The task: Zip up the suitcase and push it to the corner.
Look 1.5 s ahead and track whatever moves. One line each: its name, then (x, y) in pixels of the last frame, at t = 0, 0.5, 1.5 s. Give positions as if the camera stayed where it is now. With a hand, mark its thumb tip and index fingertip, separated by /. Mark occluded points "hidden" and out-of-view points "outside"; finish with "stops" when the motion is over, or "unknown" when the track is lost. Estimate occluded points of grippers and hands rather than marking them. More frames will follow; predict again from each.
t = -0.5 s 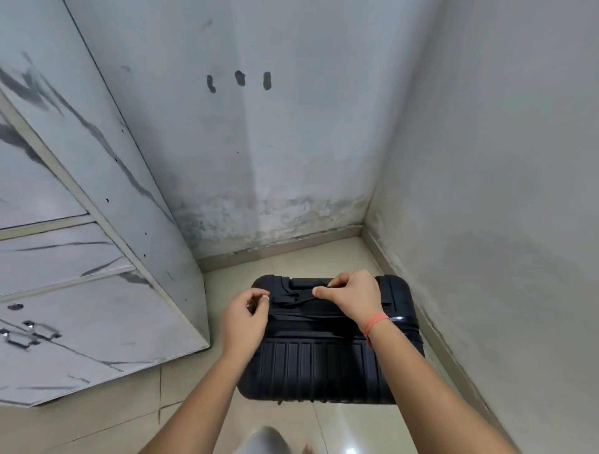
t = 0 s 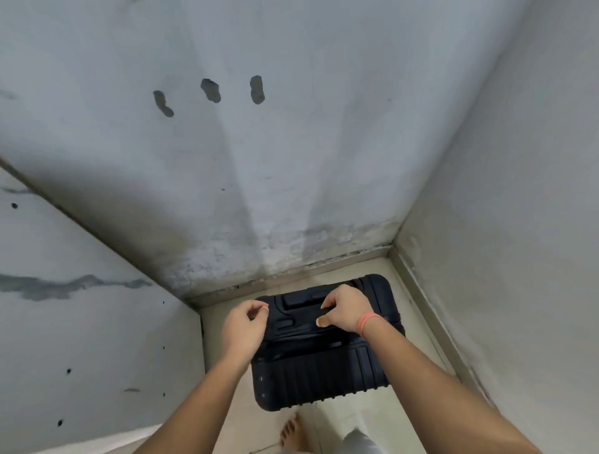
black hard-shell suitcase: (326, 343) (310, 249) (314, 233)
left hand: (266, 307)/(274, 306) (286, 249)/(279, 245) (295, 247)/(280, 230)
right hand: (317, 322)/(322, 307) (304, 251)/(304, 233) (315, 233)/(328, 207)

